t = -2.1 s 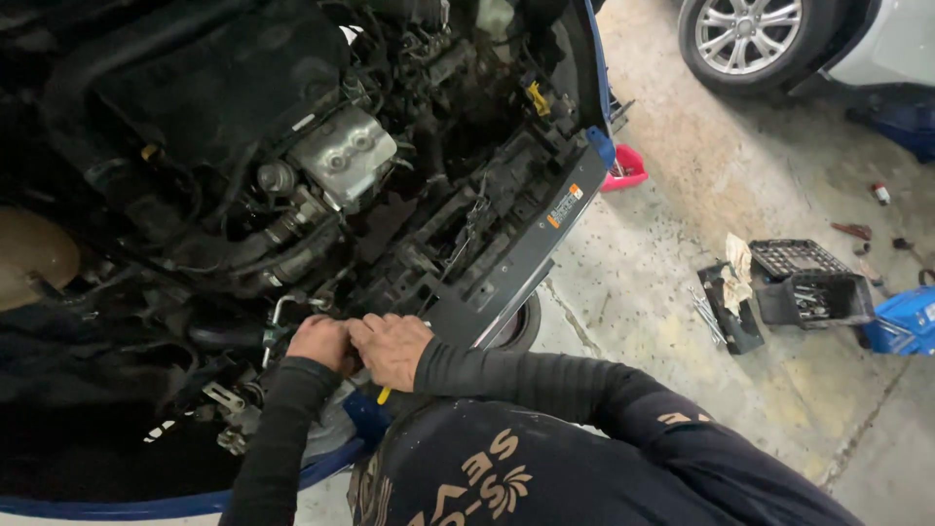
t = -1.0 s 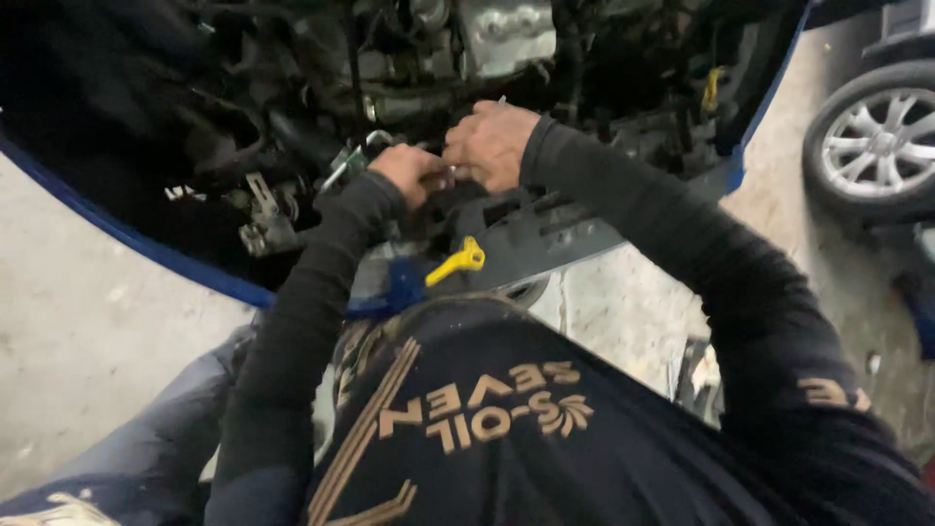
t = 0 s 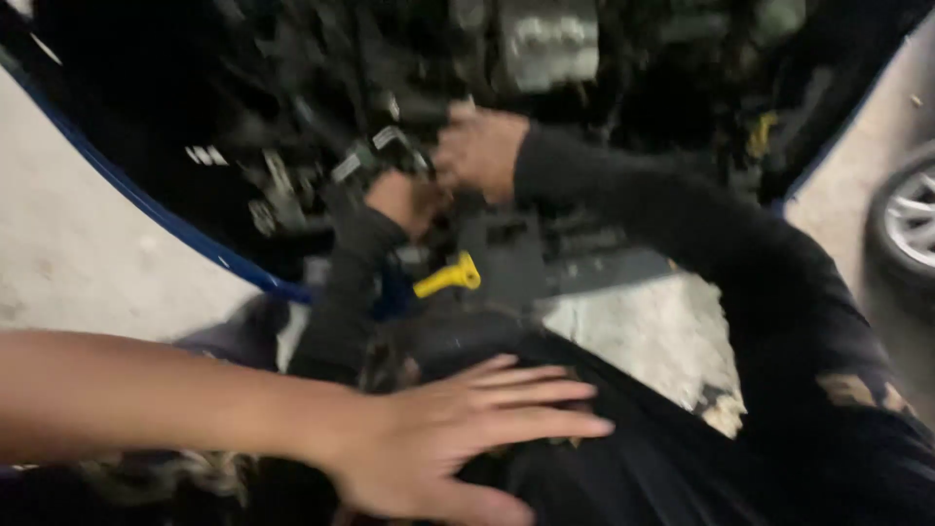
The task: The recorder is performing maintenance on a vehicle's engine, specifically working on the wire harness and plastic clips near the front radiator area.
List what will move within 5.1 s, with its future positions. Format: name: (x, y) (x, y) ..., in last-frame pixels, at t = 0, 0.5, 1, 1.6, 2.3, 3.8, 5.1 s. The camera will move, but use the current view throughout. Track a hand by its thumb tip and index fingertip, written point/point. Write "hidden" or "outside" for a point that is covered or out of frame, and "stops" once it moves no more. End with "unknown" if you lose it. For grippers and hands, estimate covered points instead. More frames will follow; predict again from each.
small silver wrench: (464, 133) (446, 124) (450, 126) (416, 142) (463, 170) (439, 146) (431, 145)
left hand: (494, 523)/(585, 429) (523, 493)/(606, 392) (532, 469)/(605, 376) (497, 458)/(573, 365) (421, 209)/(415, 208) (427, 206)/(426, 203) (426, 207)/(423, 203)
right hand: (489, 190)/(446, 177) (456, 170)/(434, 169) (464, 163)/(434, 151) (446, 172)/(417, 195) (462, 218)/(435, 205) (477, 193)/(433, 186) (465, 187)/(421, 186)

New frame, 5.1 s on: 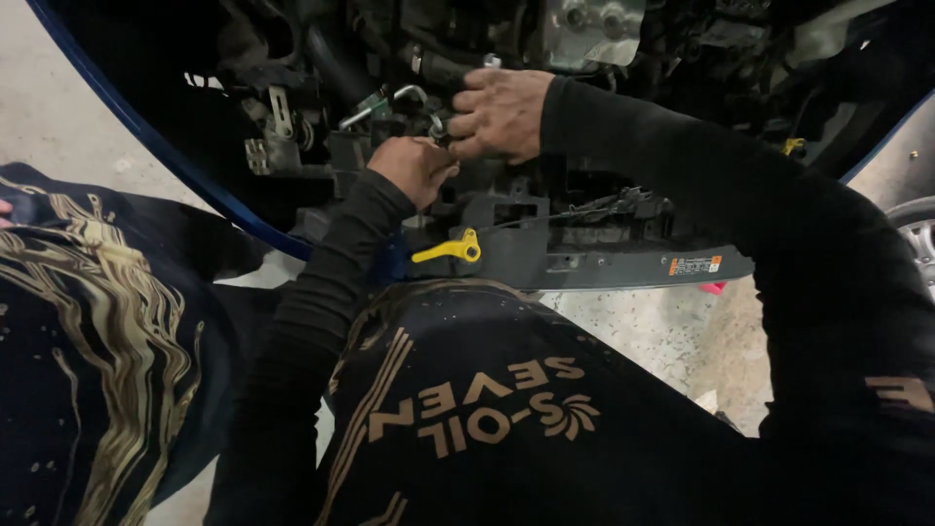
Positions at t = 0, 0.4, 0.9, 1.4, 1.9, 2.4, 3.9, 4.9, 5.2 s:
small silver wrench: (470, 105) (477, 217) (512, 144) (494, 122) (482, 108) (465, 99) (490, 144) (465, 147) (478, 157)
left hand: (450, 172)/(447, 168) (441, 179)/(443, 169) (474, 175)/(468, 166) (461, 172)/(450, 159) (459, 170)/(448, 162) (457, 168)/(450, 159) (460, 166)/(453, 159) (436, 166)/(437, 153) (444, 176)/(448, 156)
right hand: (497, 156)/(452, 148) (484, 193)/(457, 176) (489, 158)/(498, 147) (488, 166)/(468, 149) (503, 163)/(464, 148) (500, 158)/(458, 151) (476, 156)/(469, 147) (451, 163)/(451, 158) (451, 169)/(451, 164)

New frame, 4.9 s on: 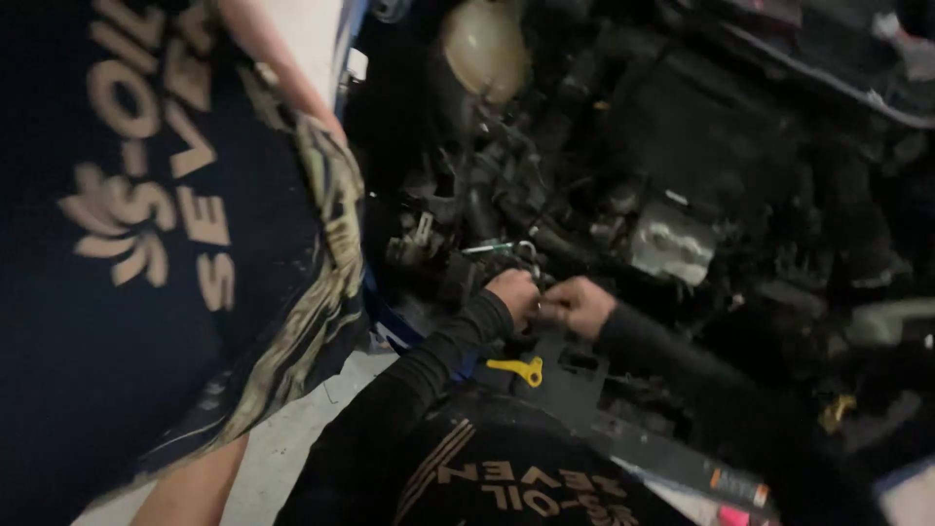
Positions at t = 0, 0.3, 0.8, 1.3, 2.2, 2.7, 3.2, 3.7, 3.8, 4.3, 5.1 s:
small silver wrench: (555, 307) (563, 318) (561, 330) (569, 290) (563, 281) (556, 283) (553, 328) (561, 325) (555, 323) (557, 330) (551, 342)
left hand: (524, 317)/(527, 308) (528, 327)/(535, 313) (523, 331)/(531, 325) (526, 327)/(524, 320) (517, 326)/(514, 323) (522, 330)/(526, 325) (515, 331)/(527, 323) (522, 327)/(526, 321) (521, 328)/(526, 323) (514, 332)/(524, 325) (521, 338)/(535, 332)
right hand: (541, 315)/(542, 312) (539, 319)/(539, 317) (546, 329)/(550, 329) (550, 313)/(543, 304) (558, 319)/(546, 310) (556, 318)/(532, 317) (540, 332)/(534, 329) (572, 334)/(561, 322) (570, 336)/(556, 321) (556, 332)/(552, 322) (541, 341)/(542, 341)

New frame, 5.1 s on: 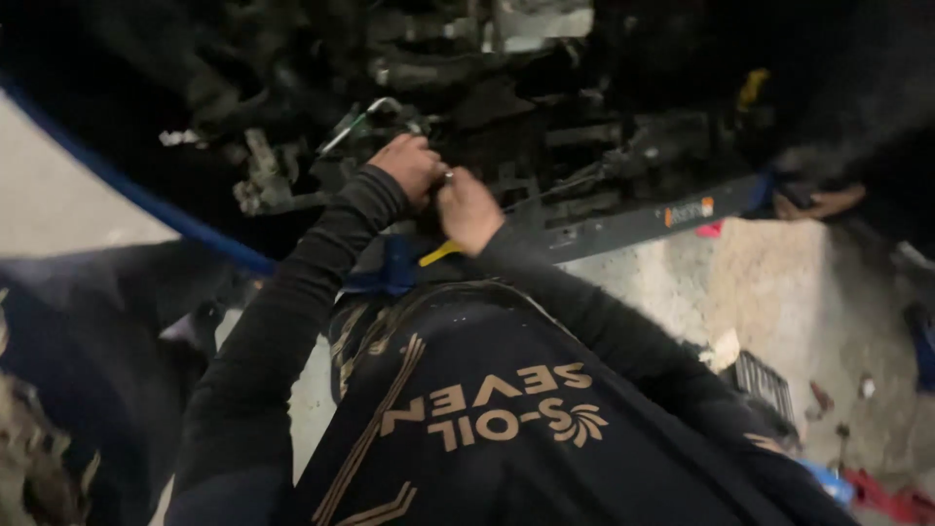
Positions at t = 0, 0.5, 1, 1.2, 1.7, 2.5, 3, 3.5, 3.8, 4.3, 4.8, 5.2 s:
small silver wrench: (453, 187) (459, 185) (466, 180) (473, 175) (468, 163) (488, 151) (711, 176) (712, 183) (712, 186) (713, 191) (598, 133) (477, 137)
thin metal pin tool: hidden hidden hidden hidden hidden hidden (430, 167) (433, 172) (428, 166) (428, 170) (443, 131) hidden
left hand: (425, 192)/(437, 177) (417, 193)/(422, 185) (425, 195)/(422, 187) (428, 195)/(424, 187) (433, 195)/(424, 185) (436, 194)/(424, 183) (443, 188)/(430, 179) (449, 189)/(446, 182) (448, 186)/(443, 181) (444, 188)/(438, 182) (447, 155)/(443, 146) (445, 169)/(441, 143)
right hand: (441, 193)/(443, 190) (446, 187)/(452, 185) (454, 187)/(456, 178) (460, 192)/(463, 181) (462, 193)/(462, 183) (477, 196)/(462, 182) (697, 184)/(714, 164) (721, 194)/(714, 167) (699, 189)/(705, 170) (709, 194)/(713, 183) (604, 146)/(592, 122) (469, 149)/(465, 130)

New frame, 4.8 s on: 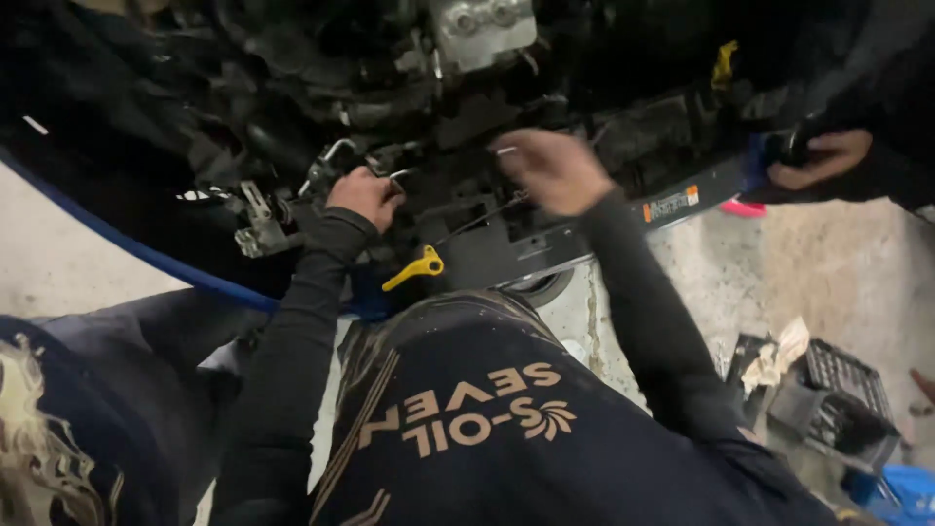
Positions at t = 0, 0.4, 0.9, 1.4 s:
small silver wrench: (511, 150) (405, 178) (393, 193) (368, 193)
left hand: (402, 195)/(400, 188) (407, 207)/(400, 185) (395, 193)/(392, 185) (368, 198)/(366, 190)
right hand: (518, 161)/(506, 141) (399, 190)/(395, 174) (379, 197)/(383, 185) (361, 198)/(363, 186)

